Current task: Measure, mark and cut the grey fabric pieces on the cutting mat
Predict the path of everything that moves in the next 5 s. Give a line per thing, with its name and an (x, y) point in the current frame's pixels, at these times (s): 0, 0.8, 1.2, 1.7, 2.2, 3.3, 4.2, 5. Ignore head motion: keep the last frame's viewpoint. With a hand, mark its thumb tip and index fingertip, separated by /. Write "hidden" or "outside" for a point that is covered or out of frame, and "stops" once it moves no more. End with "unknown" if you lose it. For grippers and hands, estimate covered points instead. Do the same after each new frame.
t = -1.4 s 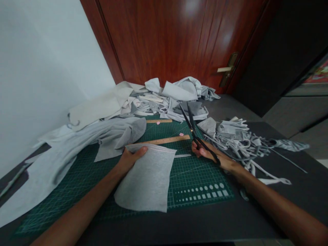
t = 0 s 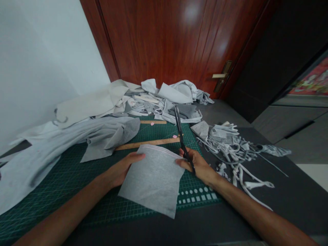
grey square fabric piece: (153, 179) (163, 185) (160, 184) (154, 182) (135, 162) (135, 170) stops
black tailor's scissors: (182, 141) (184, 139) (185, 138) (183, 138) hidden (181, 151) stops
left hand: (149, 156)/(151, 155) (155, 164)/(155, 159) (154, 164)/(154, 162) (146, 156)/(144, 153) (128, 142)/(126, 143) (131, 148)/(130, 153) stops
right hand: (174, 164)/(182, 158) (182, 159)/(184, 155) (183, 161)/(183, 156) (188, 156)/(186, 163) unknown

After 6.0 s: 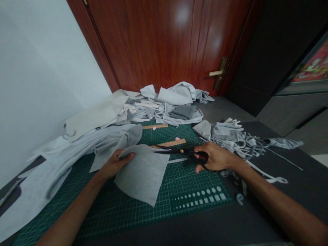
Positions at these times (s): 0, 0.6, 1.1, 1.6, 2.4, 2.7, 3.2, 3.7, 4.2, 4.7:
grey square fabric piece: (143, 173) (144, 173) (145, 175) (145, 175) (146, 176) (146, 176) (147, 177) (151, 180) stops
left hand: (136, 155)/(134, 159) (136, 155)/(133, 160) (138, 155)/(136, 159) (137, 155)/(135, 161) (137, 154)/(136, 160) (137, 154)/(136, 160) (139, 155)/(137, 160) (143, 157)/(142, 162) (146, 157)/(141, 165) (146, 157)/(142, 164)
right hand: (195, 173)/(201, 161) (195, 172)/(202, 160) (195, 168)/(203, 160) (196, 168)/(204, 160) (198, 166)/(205, 160) (198, 163)/(205, 160) (197, 169)/(205, 161) stops

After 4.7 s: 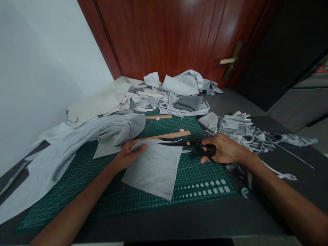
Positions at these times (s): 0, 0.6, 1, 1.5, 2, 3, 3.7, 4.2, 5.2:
grey square fabric piece: (154, 168) (155, 168) (155, 169) (156, 167) (155, 168) (156, 169) (157, 167) (159, 169) (160, 172)
left hand: (149, 146)/(145, 153) (149, 146)/(147, 151) (149, 146)/(149, 149) (149, 146)/(151, 146) (150, 146)/(149, 146) (150, 148)/(150, 150) (151, 147)/(153, 144) (152, 147)/(157, 144) (153, 148)/(156, 149)

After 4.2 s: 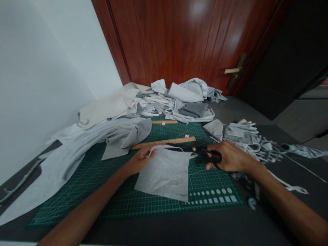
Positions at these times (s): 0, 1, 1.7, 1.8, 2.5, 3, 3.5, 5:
grey square fabric piece: (165, 173) (166, 176) (166, 178) (166, 179) (166, 180) (166, 182) hidden (168, 183)
left hand: (159, 150)/(163, 148) (160, 152)/(162, 153) (159, 152)/(160, 155) (160, 153)/(161, 155) (161, 154)/(161, 156) (163, 158)/(163, 158) unknown
right hand: (205, 167)/(212, 159) (205, 169)/(212, 160) (205, 170)/(211, 161) (205, 171)/(210, 161) (203, 174)/(209, 162) (203, 173)/(210, 163) (203, 172)/(209, 163) (204, 169)/(210, 163)

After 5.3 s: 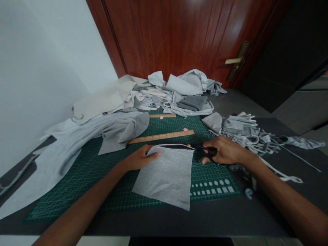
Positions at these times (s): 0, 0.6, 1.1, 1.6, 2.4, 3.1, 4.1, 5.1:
grey square fabric piece: (167, 176) (167, 176) (167, 177) (170, 182) (170, 183) (170, 184) (170, 184) (171, 190)
black tailor's scissors: (191, 147) (191, 147) (191, 147) (190, 150) (189, 151) (189, 151) (189, 150) (186, 154)
left hand: (162, 153)/(162, 153) (161, 153)/(160, 152) (161, 150)/(160, 155) (163, 153)/(163, 154) (164, 155)/(164, 153) (164, 155)/(163, 153) (165, 155)/(164, 157) (166, 159)/(164, 163)
right hand: (202, 161)/(208, 156) (201, 161)/(209, 156) (201, 164)/(209, 158) (202, 167)/(209, 159) (201, 171)/(207, 160) (201, 167)/(207, 159) (201, 165)/(208, 160) (199, 171)/(206, 163)

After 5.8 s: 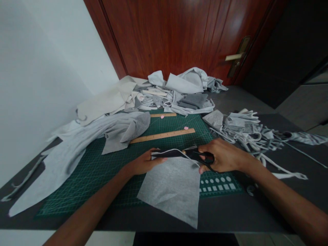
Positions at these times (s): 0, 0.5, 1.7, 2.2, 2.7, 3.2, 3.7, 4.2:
grey square fabric piece: (172, 189) (172, 189) (172, 189) (172, 189) (172, 188) (170, 187) (158, 162) (155, 156)
black tailor's scissors: (186, 152) (186, 152) (185, 152) (185, 150) (208, 117) (233, 103) (203, 124) (198, 135)
left hand: (167, 159)/(167, 158) (169, 159)/(167, 164) (168, 158)/(166, 163) (168, 158)/(171, 161) (168, 157)/(170, 159) (164, 155)/(163, 159) (152, 140)/(157, 139) (147, 135)/(149, 138)
right hand: (199, 171)/(205, 162) (198, 171)/(205, 162) (198, 168)/(206, 162) (198, 164)/(206, 161) (229, 118)/(218, 139) (252, 110)/(233, 130) (203, 142)/(212, 140) (205, 152)/(211, 144)

